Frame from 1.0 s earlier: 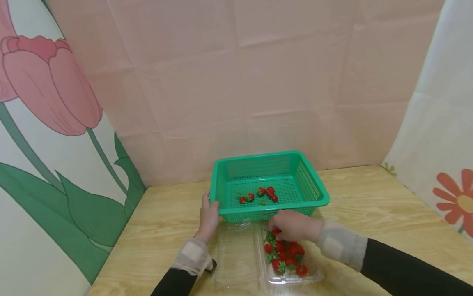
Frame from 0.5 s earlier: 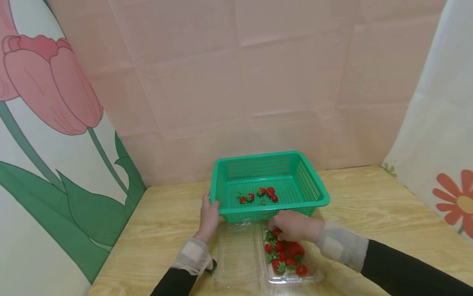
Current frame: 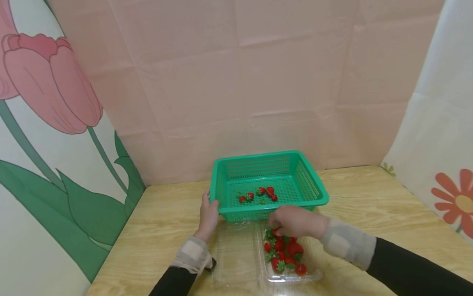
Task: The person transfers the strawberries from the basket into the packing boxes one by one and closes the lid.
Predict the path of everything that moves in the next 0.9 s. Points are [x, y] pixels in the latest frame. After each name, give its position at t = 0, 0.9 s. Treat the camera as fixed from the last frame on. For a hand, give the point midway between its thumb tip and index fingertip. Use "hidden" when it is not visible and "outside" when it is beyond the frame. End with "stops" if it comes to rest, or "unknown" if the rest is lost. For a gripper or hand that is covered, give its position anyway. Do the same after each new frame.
right hand: [289, 233] [289, 201]

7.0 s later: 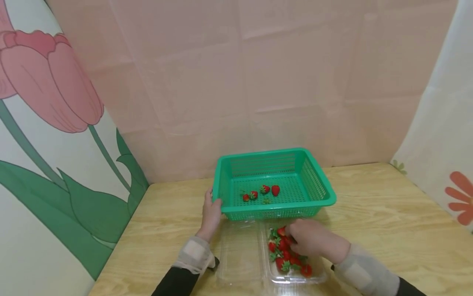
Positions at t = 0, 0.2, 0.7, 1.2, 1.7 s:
right hand: [306, 245] [306, 246] [308, 241] [303, 214] unknown

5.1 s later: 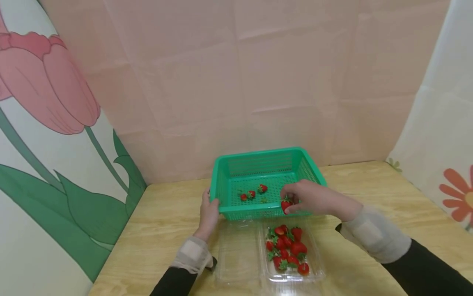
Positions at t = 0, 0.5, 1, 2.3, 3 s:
red strawberry: [286, 205] [289, 246] [291, 261] [293, 261] [297, 263]
right hand: [296, 208] [298, 247] [304, 268] [307, 268] [299, 222]

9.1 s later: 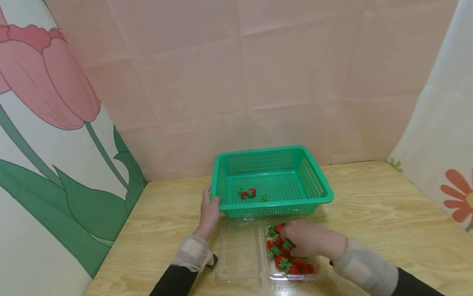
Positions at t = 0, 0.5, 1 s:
right hand: [303, 251] [303, 245] [294, 217]

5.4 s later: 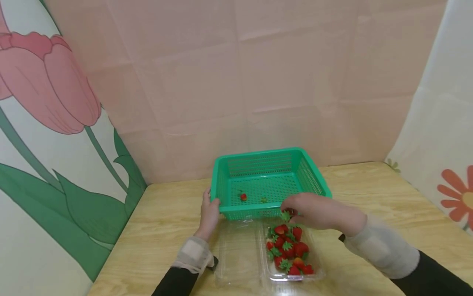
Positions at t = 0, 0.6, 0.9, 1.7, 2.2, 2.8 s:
red strawberry: [288, 214] [295, 231] [295, 233] stops
right hand: [299, 219] [309, 238] [311, 239] [309, 240] [310, 240] [298, 213]

